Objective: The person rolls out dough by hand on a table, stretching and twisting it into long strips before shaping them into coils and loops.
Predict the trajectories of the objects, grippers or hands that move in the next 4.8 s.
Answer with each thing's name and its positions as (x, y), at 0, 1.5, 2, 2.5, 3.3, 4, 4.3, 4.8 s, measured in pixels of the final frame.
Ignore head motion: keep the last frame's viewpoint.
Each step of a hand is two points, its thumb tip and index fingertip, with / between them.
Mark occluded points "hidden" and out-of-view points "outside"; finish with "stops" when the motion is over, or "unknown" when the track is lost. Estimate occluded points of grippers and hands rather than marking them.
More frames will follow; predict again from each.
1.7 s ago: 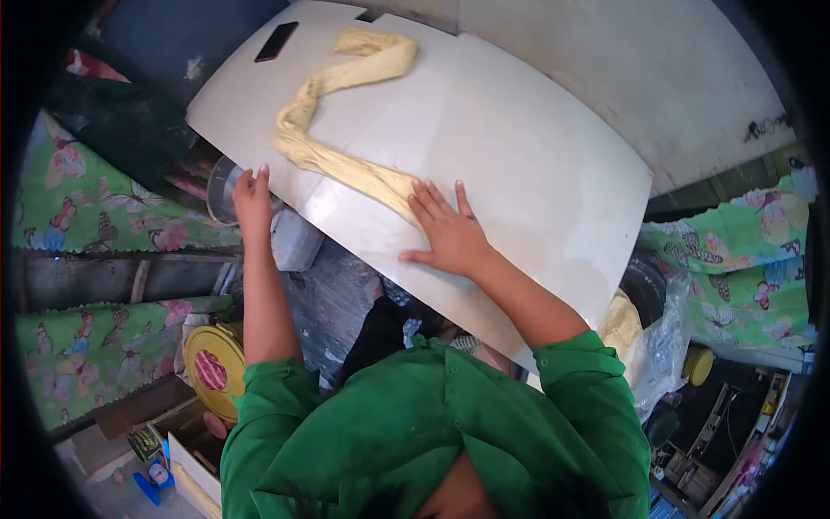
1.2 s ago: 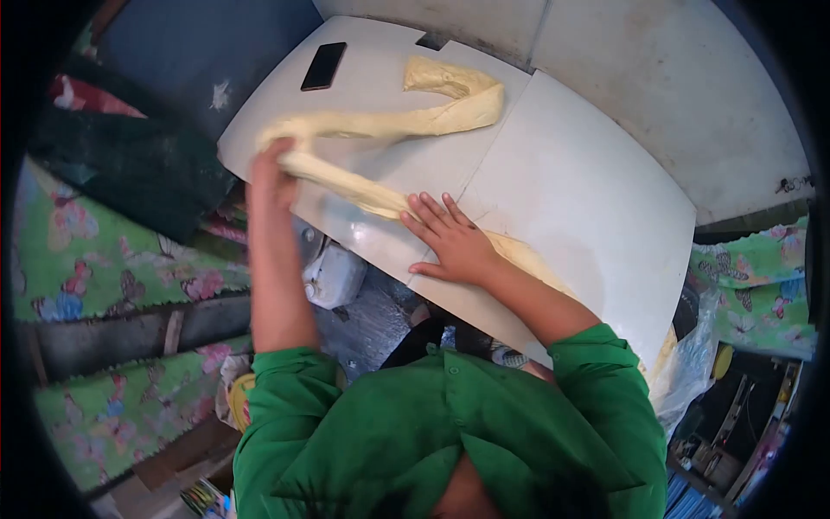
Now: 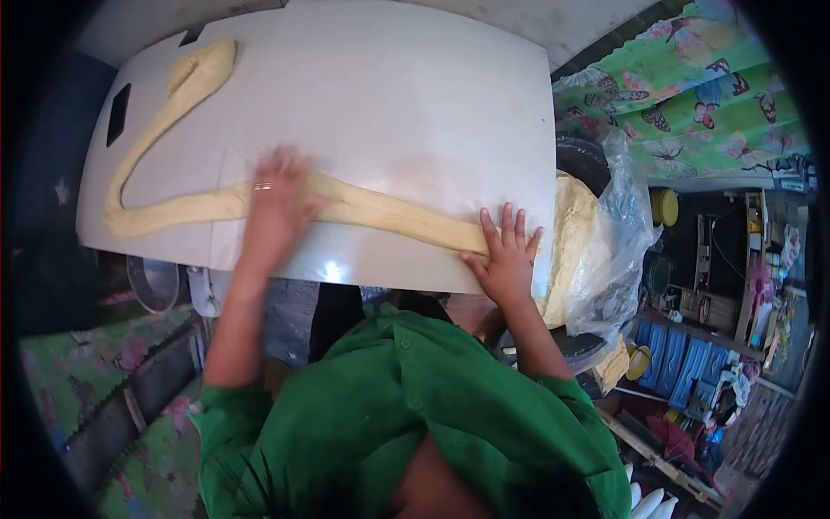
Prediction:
long thick strip of yellow dough: (214, 206) (267, 202) (229, 208) (198, 209) (155, 218) (143, 220) (135, 222) (124, 219)
left hand: (319, 201)/(308, 157) (489, 279)/(482, 242) (474, 285)/(471, 247) (397, 253)/(384, 215) (307, 233)/(298, 194) (220, 243)/(206, 212) (215, 256)/(207, 221) (156, 244)/(146, 219)
right hand: (461, 254)/(484, 210) (437, 179)/(443, 136) (383, 152)/(400, 108) (327, 150)/(334, 104) (286, 100)/(297, 61) (191, 141)/(189, 104) (160, 149)/(162, 110) (141, 184)/(133, 153)

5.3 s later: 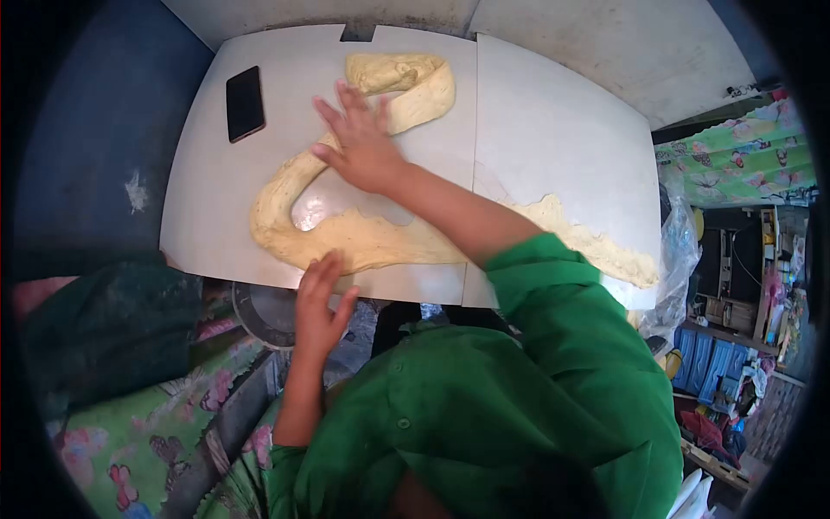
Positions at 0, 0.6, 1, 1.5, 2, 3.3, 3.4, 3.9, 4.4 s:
long thick strip of yellow dough: (331, 241) (545, 242) (566, 244) (582, 247) (589, 253) (544, 252) (549, 253) (535, 253) (510, 252)
left hand: (353, 288)/(341, 262) (605, 301)/(612, 284) (644, 302)/(653, 282) (634, 283)/(638, 274) (639, 288)/(640, 277) (613, 267)/(611, 256) (614, 257)/(613, 247) (606, 256)/(605, 246) (593, 269)/(595, 256)
right hand: (314, 158)/(320, 106) (615, 195)/(618, 161) (636, 226)/(648, 203) (649, 272)/(649, 256) (651, 280)/(649, 274) (628, 233)/(621, 219) (633, 220)/(632, 204) (619, 252)/(611, 237) (614, 254)/(605, 238)

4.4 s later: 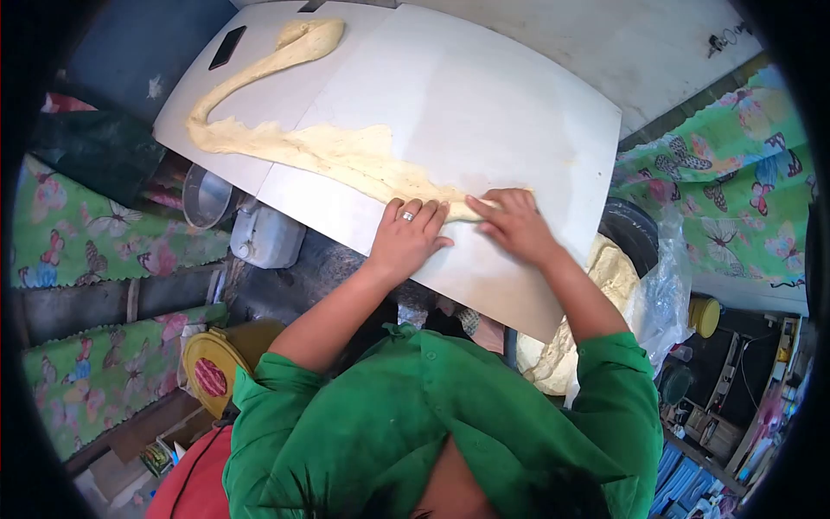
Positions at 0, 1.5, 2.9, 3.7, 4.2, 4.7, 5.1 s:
long thick strip of yellow dough: (285, 147) (249, 130) (221, 128) (207, 128) (205, 131) (203, 132) (197, 128)
left hand: (437, 232)/(440, 213) (359, 157)/(351, 142) (315, 168)/(314, 152) (271, 141)/(266, 133) (267, 158)/(263, 143) (252, 160)/(254, 143) (236, 155)/(235, 144)
right hand: (481, 225)/(469, 200) (424, 122)/(419, 97) (352, 147)/(339, 123) (307, 138)/(298, 116) (282, 152)/(274, 130) (286, 138)/(277, 123) (264, 140)/(259, 122)

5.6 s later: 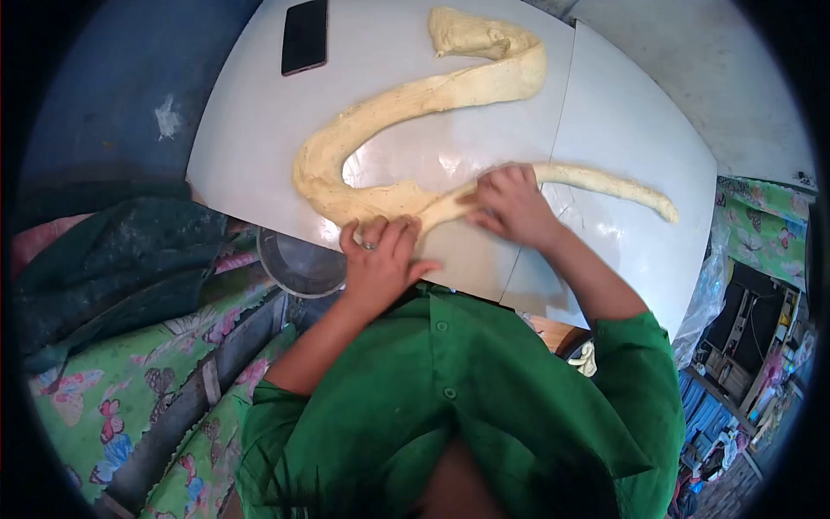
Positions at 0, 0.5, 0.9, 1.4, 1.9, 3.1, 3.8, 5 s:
long thick strip of yellow dough: (327, 197) (322, 167) (324, 179) (356, 195) (374, 200) (343, 135) (424, 99) (449, 93)
left hand: (420, 249)/(411, 228) (377, 226)/(370, 204) (536, 254)/(532, 192) (606, 260)/(608, 206) (601, 234)/(609, 194) (362, 231)/(362, 189) (380, 233)/(385, 201) (549, 269)/(577, 223)
right hand: (475, 218)/(462, 194) (453, 162)/(449, 137) (580, 161)/(598, 125) (641, 228)/(648, 195) (635, 250)/(651, 220) (380, 218)/(371, 171) (697, 348)/(703, 306) (613, 171)/(624, 133)

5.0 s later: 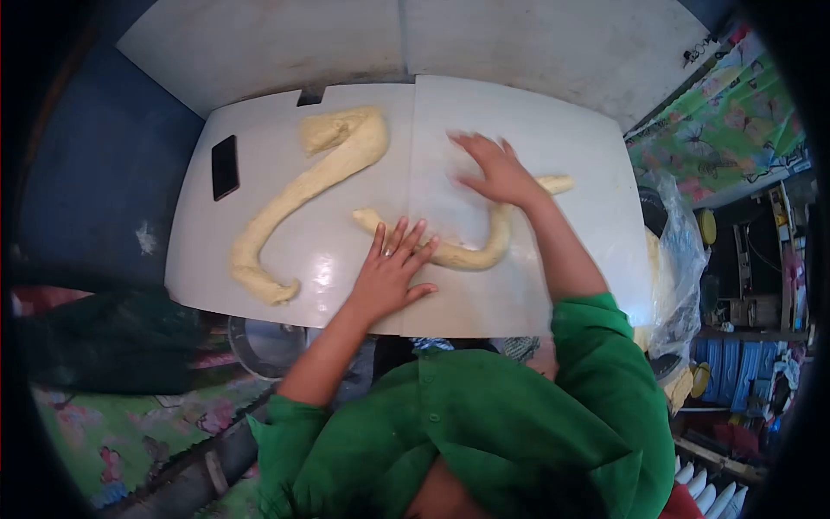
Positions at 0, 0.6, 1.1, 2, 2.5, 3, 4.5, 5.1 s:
long thick strip of yellow dough: (318, 179) (318, 179) (318, 179) (318, 179) (318, 179) (312, 184) (429, 263) (497, 270)
thin rolled dough rope: (482, 258) (547, 289) (546, 227) hidden hidden hidden hidden hidden
left hand: (433, 289)/(433, 237) (392, 275)/(375, 259) (467, 204)/(444, 183) (742, 345)/(748, 336) (688, 238)/(685, 233) (266, 251)/(261, 251) (582, 288)/(591, 243) (621, 306)/(623, 257)
right hand: (458, 179)/(457, 143) (636, 256)/(628, 235) (571, 193)/(580, 164) (749, 337)/(755, 333) (600, 258)/(600, 241) (274, 306)/(267, 244) (627, 277)/(625, 256) (642, 288)/(648, 264)

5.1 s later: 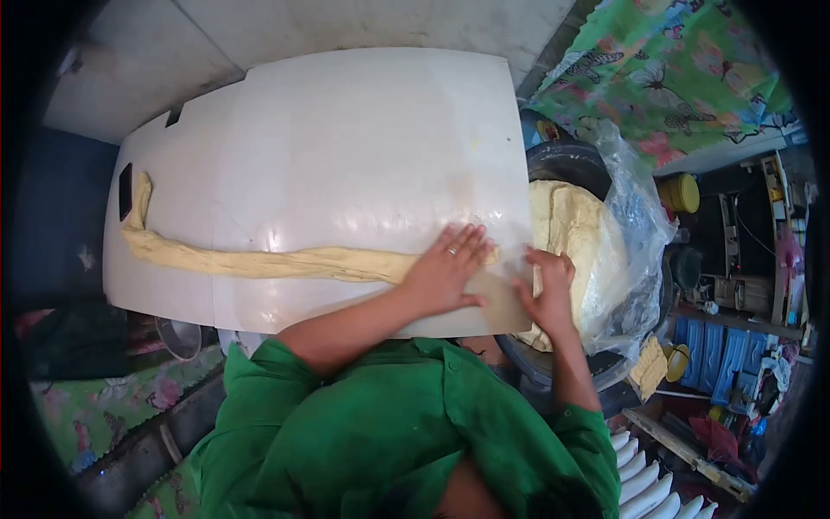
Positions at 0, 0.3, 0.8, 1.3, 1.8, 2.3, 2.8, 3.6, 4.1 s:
long thick strip of yellow dough: (292, 265) (280, 263) (239, 253) (207, 241) (176, 267) (224, 272) (261, 261) (278, 256) (264, 247)
left hand: (484, 304)/(486, 239) (516, 313)/(528, 254) (155, 328)/(160, 327) (144, 230)/(142, 227) (99, 268)/(97, 270) (161, 271)/(151, 245) (349, 307)/(353, 254) (462, 321)/(462, 284) (392, 303)/(374, 270)
right hand: (520, 281)/(528, 249) (506, 218)/(508, 188) (264, 303)/(233, 248) (193, 286)/(176, 247) (169, 304)/(155, 268) (209, 282)/(213, 235) (426, 286)/(443, 242) (392, 237)/(384, 194) (345, 198)/(342, 158)

